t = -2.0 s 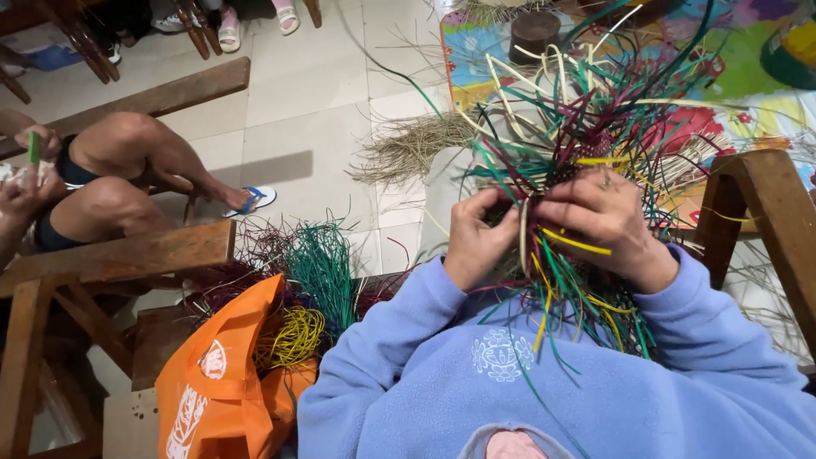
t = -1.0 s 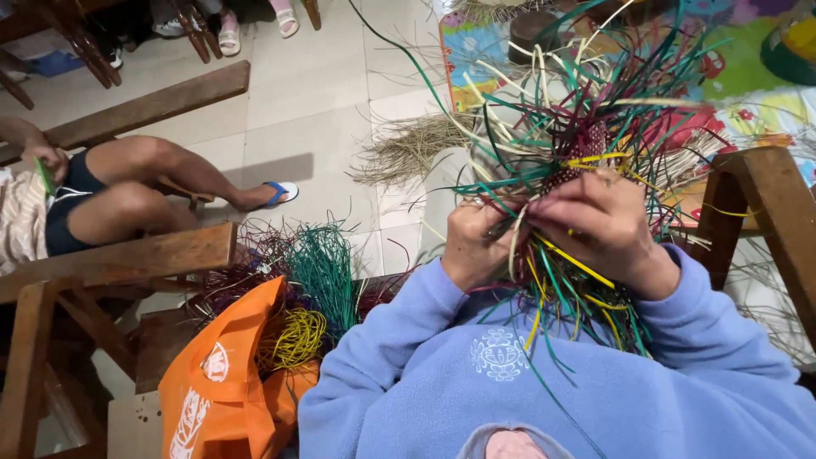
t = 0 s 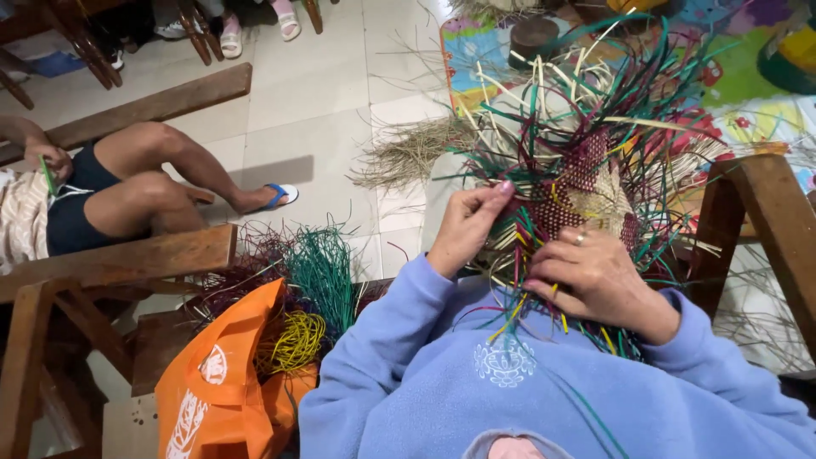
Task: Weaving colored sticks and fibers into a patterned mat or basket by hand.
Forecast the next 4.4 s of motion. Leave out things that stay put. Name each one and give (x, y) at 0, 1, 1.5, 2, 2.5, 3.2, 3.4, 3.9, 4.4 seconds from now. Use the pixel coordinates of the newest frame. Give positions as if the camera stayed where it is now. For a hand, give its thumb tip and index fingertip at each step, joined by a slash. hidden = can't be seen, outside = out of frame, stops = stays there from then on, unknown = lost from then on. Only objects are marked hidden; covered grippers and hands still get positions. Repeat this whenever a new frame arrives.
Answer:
star-patterned woven piece with loose colored strands: (580, 201) (589, 197) (592, 202) (589, 208) (589, 204) (596, 203) (601, 200) (573, 196) (561, 193)
left hand: (510, 189)/(510, 212) (524, 236)/(532, 221) (499, 222)/(494, 219) (443, 234)/(442, 236) (528, 214)/(524, 207) (534, 210)/(534, 203) (533, 209)/(532, 207) (488, 209)/(488, 210) (481, 212)/(482, 209)
right hand: (526, 283)/(535, 278) (553, 236)/(539, 206) (568, 223)/(564, 211) (563, 207)/(565, 202) (561, 203)/(563, 199) (566, 197)/(566, 196) (572, 195)/(577, 191) (757, 53)/(762, 50) unknown

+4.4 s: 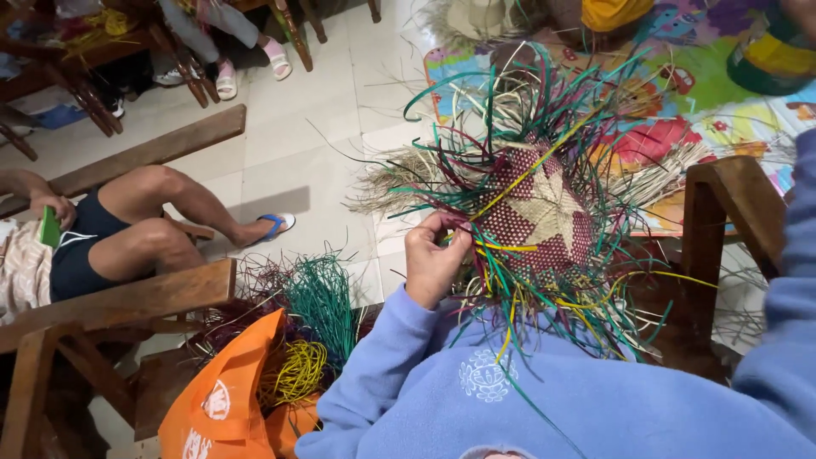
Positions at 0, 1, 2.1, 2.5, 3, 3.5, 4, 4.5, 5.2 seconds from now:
left hand: (469, 229)/(469, 226) (465, 225)/(463, 229) (462, 231)/(462, 229) (478, 231)/(478, 233) (468, 236)/(467, 236) (467, 233)/(466, 228) (490, 232)/(485, 229) (506, 243)/(502, 237) (510, 240)/(508, 234)

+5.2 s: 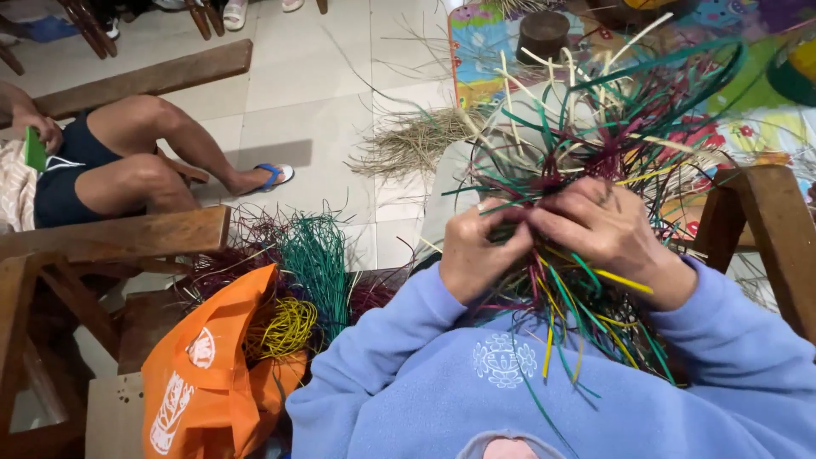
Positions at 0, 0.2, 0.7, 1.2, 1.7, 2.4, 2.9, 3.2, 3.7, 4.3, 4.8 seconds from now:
star-patterned woven piece with loose colored strands: (587, 201) (584, 201) (585, 198) (588, 198) (590, 199) (583, 202) (582, 193) (569, 187) (571, 187) (581, 179) (574, 179)
left hand: (532, 224)/(531, 218) (529, 225)/(529, 217) (524, 225)/(528, 210) (531, 214)/(526, 212) (530, 221)/(528, 218) (517, 211)/(503, 227) (519, 205)/(516, 207) (509, 206)/(509, 211) (503, 198)/(498, 214) (493, 196)/(487, 198) (480, 194)/(474, 199)
right hand: (539, 228)/(534, 221) (546, 217)/(536, 211) (534, 225)/(534, 210) (546, 236)/(541, 231) (543, 215)/(545, 209) (548, 262)/(544, 259) (534, 279)/(543, 254) (565, 245)/(561, 234) (571, 261)/(572, 257) (594, 274)/(604, 285) (584, 300)/(592, 300)

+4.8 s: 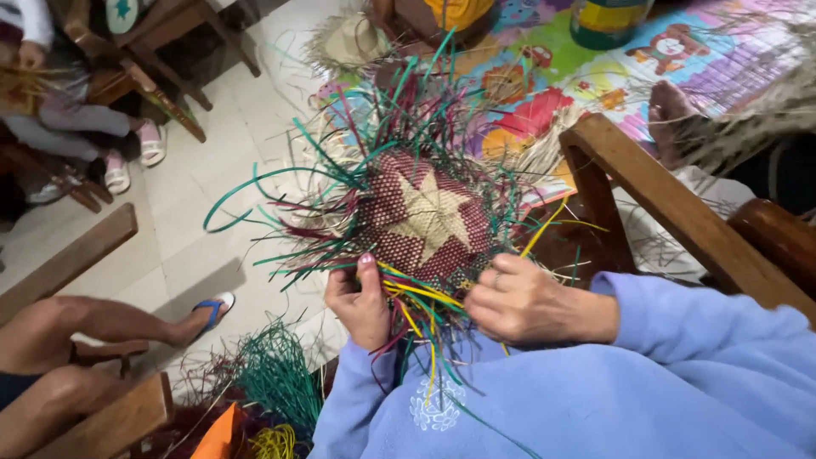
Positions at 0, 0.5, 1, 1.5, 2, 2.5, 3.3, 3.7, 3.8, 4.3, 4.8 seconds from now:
star-patterned woven piece with loose colored strands: (427, 217) (423, 212) (412, 242) (413, 242) (420, 240) (409, 248) (414, 241) (417, 239) (419, 238) (431, 237) (419, 239)
left hand: (369, 259)/(367, 265) (366, 249)/(368, 254) (390, 278)/(369, 280) (364, 281)/(359, 281) (310, 317)/(311, 310) (327, 282)/(341, 295) (375, 273)/(377, 264) (378, 267)/(377, 264) (381, 264)/(380, 265) (374, 261)/(377, 276) (377, 259)/(381, 261)
right hand: (468, 319)/(483, 311) (486, 288)/(497, 284) (409, 260)/(388, 258) (392, 256)/(385, 249) (393, 253)/(387, 249) (388, 257)/(386, 257) (393, 252)/(387, 252) (391, 255)/(387, 251) (391, 255)/(388, 251) (428, 192)/(423, 194) (382, 267)/(379, 265)

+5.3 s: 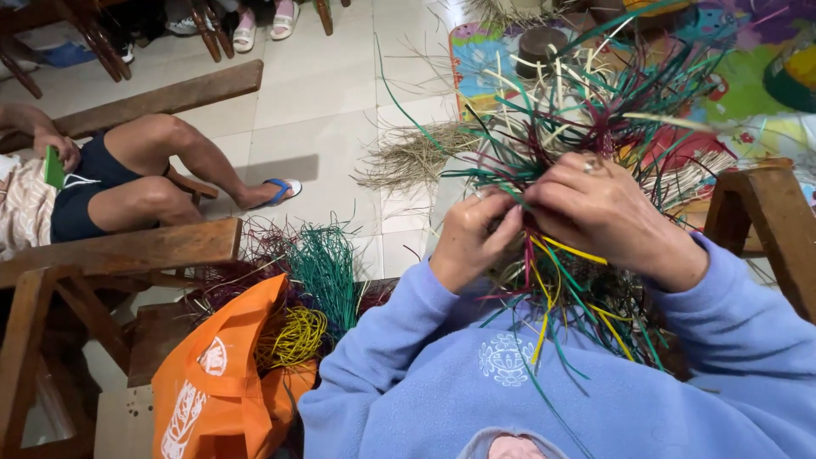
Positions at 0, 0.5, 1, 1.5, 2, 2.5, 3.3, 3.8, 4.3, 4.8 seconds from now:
star-patterned woven piece with loose colored strands: (584, 198) (582, 198) (583, 196) (582, 195) (585, 197) (583, 195) (592, 203) (588, 204) (592, 205) (534, 191)
left hand: (521, 208)/(521, 206) (522, 206)/(526, 201) (524, 213)/(520, 209) (515, 206)/(515, 211) (533, 214)/(527, 212) (532, 223)/(527, 220) (526, 207)/(512, 235) (513, 199)/(501, 197) (523, 212)/(515, 220) (453, 234)/(450, 232)
right hand: (531, 206)/(535, 204) (545, 234)/(536, 222) (534, 202)/(531, 196) (537, 249)/(542, 246) (529, 251)/(529, 234) (533, 232)/(525, 210) (506, 275)/(492, 260) (476, 315)/(473, 288) (483, 323)/(508, 310) (470, 338)/(494, 320)

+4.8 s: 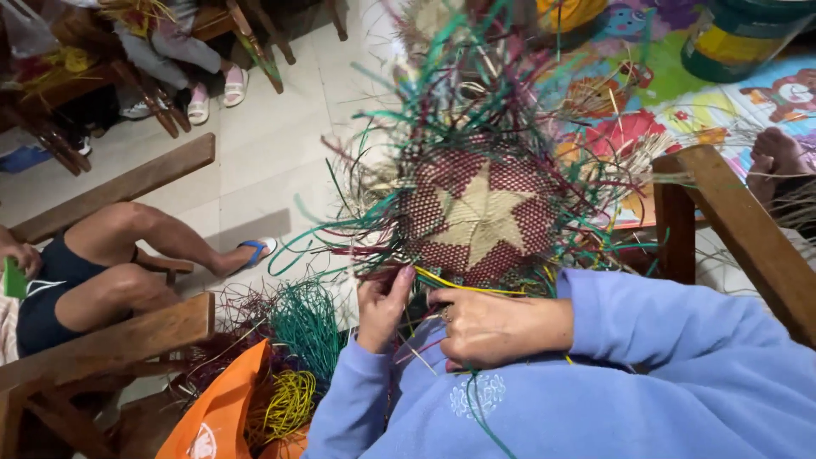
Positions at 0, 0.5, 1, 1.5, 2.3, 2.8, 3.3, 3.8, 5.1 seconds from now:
star-patterned woven piece with loose colored strands: (477, 214) (505, 174) (524, 176) (543, 185) (537, 188) (532, 196) (521, 194) stops
left hand: (412, 269)/(411, 267) (465, 238)/(471, 241) (466, 261)/(471, 244) (483, 255)/(498, 241) (493, 256)/(496, 245) (498, 257)/(491, 244) (484, 261)/(471, 281) (489, 255)/(490, 258) (485, 249)/(484, 250)
right hand: (444, 371)/(465, 347) (514, 339)/(531, 317) (514, 335)/(530, 326) (528, 332)/(537, 334) (520, 259)/(527, 229) (514, 242)/(514, 226) (492, 255)/(471, 238) (491, 252)/(491, 240) (505, 247)/(509, 234)

